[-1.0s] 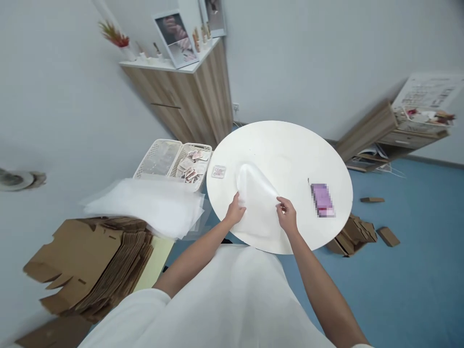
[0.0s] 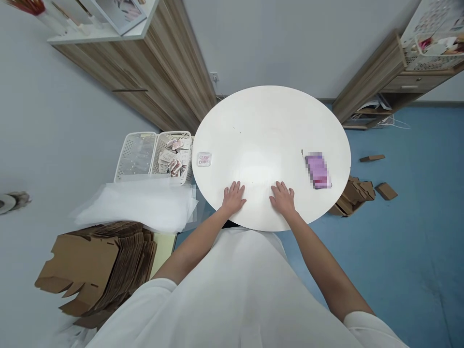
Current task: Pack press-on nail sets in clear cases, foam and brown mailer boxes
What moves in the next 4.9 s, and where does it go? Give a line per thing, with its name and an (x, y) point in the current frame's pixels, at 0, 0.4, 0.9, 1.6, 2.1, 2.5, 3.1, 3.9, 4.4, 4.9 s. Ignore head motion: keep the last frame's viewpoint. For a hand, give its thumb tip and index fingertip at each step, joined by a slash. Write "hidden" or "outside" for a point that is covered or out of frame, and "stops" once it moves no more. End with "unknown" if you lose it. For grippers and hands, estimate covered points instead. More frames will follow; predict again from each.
white foam sheet: (257, 179) (257, 176) (257, 176) (257, 176) (257, 176) (258, 188) (256, 193) (257, 185) (258, 185) (257, 189)
clear press-on nail case: (204, 159) (204, 159) (204, 159) (247, 179) (258, 193) (258, 198) (258, 198) (258, 198) (258, 201) hidden
left hand: (246, 200)/(247, 188) (231, 190)/(227, 178) (204, 170)/(198, 161) (238, 192)/(239, 180) (251, 206)/(251, 194) (246, 215)/(247, 206) (243, 214)/(242, 214) (243, 202)/(248, 199) (251, 212)/(254, 204) (250, 207)/(251, 203)
right hand: (273, 197)/(270, 189) (258, 186)/(259, 178) (210, 171)/(213, 160) (253, 193)/(254, 183) (268, 209)/(265, 197) (267, 216)/(266, 211) (266, 221)/(267, 218) (271, 205)/(270, 202) (262, 212)/(261, 205) (259, 208)/(260, 206)

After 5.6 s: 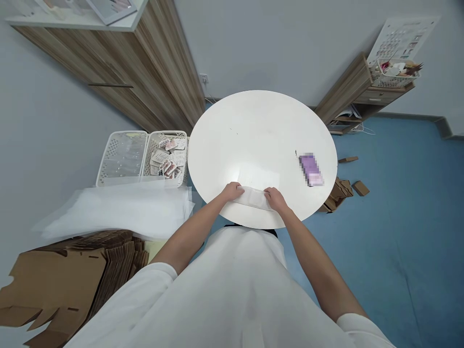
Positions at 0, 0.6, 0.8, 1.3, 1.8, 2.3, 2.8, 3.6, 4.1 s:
white foam sheet: (256, 189) (257, 189) (258, 189) (257, 189) (253, 187) (253, 186) (245, 191) (248, 186) (249, 187)
left hand: (243, 191)/(241, 193) (252, 205)/(260, 195) (253, 205)/(261, 199) (254, 210)/(263, 199) (256, 211)/(262, 196) (251, 214)/(258, 201) (235, 202)/(225, 194) (248, 205)/(252, 202) (247, 209)/(249, 197)
right hand: (267, 194)/(264, 193) (268, 194)/(269, 188) (275, 201)/(283, 194) (268, 199)/(274, 196) (263, 195)/(264, 195) (262, 202)/(263, 191) (253, 206)/(253, 192) stops

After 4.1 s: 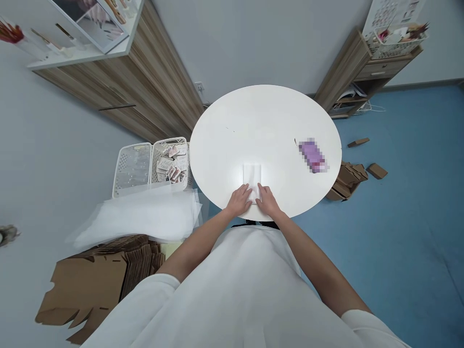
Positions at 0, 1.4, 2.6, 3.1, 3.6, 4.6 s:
white foam sheet: (252, 182) (254, 184) (232, 176) (202, 161) (200, 161) (199, 165)
left hand: (251, 203)/(252, 191) (248, 188)/(248, 185) (232, 187)/(226, 179) (207, 175)/(200, 166) (207, 181)/(197, 169) (121, 291)/(118, 289)
right hand: (257, 200)/(257, 185) (259, 192)/(264, 180) (239, 185)/(240, 175) (207, 171)/(210, 162) (210, 178)/(214, 166) (146, 249)/(138, 245)

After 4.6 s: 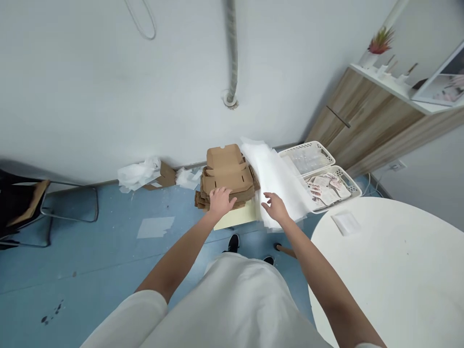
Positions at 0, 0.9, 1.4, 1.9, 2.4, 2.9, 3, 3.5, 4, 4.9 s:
brown cardboard mailer box: (228, 174) (227, 170) (229, 170) (242, 177) (304, 203) (369, 268) (375, 278) (370, 301) stops
left hand: (235, 198)/(233, 193) (229, 192)/(230, 194) (222, 186)/(226, 187) (236, 202)/(241, 203) (281, 225)/(272, 196) (328, 256)/(329, 247) (332, 264)/(335, 258) (333, 273)/(335, 267) (331, 273)/(336, 266) (332, 296)/(338, 299)
right hand: (263, 204)/(263, 195) (251, 174)/(252, 174) (243, 184)/(249, 179) (262, 192)/(268, 182) (341, 242)/(342, 227) outside/(429, 332) outside/(433, 347) outside outside (407, 337)/(407, 327)

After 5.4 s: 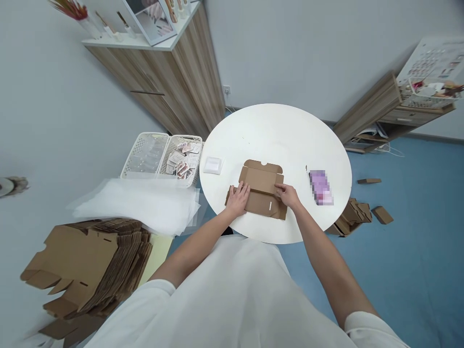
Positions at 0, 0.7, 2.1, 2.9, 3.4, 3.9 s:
left hand: (245, 211)/(251, 187) (247, 214)/(250, 188) (235, 200)/(235, 198) (244, 218)/(240, 188) (248, 219)/(241, 189) (251, 221)/(241, 191)
right hand: (279, 190)/(275, 185) (265, 217)/(266, 191) (261, 221)/(260, 192) (268, 216)/(279, 192) (281, 209)/(276, 202) (271, 206)/(274, 202)

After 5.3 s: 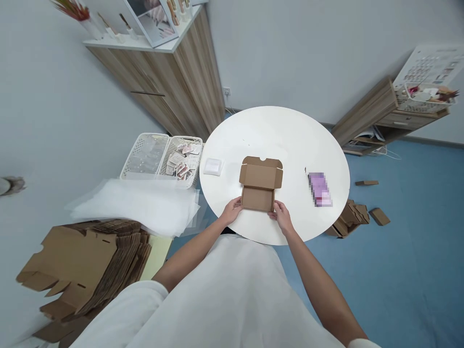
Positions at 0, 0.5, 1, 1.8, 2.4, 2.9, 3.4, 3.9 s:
white foam sheet: (212, 167) (212, 167) (212, 167) (213, 166) (225, 174) (261, 180) (265, 185) (265, 185)
brown cardboard mailer box: (260, 186) (268, 173) stops
left hand: (243, 207)/(245, 196) (247, 196)/(251, 184) (246, 197)/(247, 185) (214, 174)/(208, 167) (218, 177)/(218, 174) (255, 187)/(255, 179) (262, 193)/(261, 189) (251, 161)/(251, 163)
right hand: (276, 204)/(273, 202) (283, 193)/(280, 192) (282, 197)/(288, 194) (216, 171)/(222, 167) (228, 181)/(232, 179) (266, 190)/(269, 184) (270, 193)/(270, 188) (295, 170)/(288, 170)

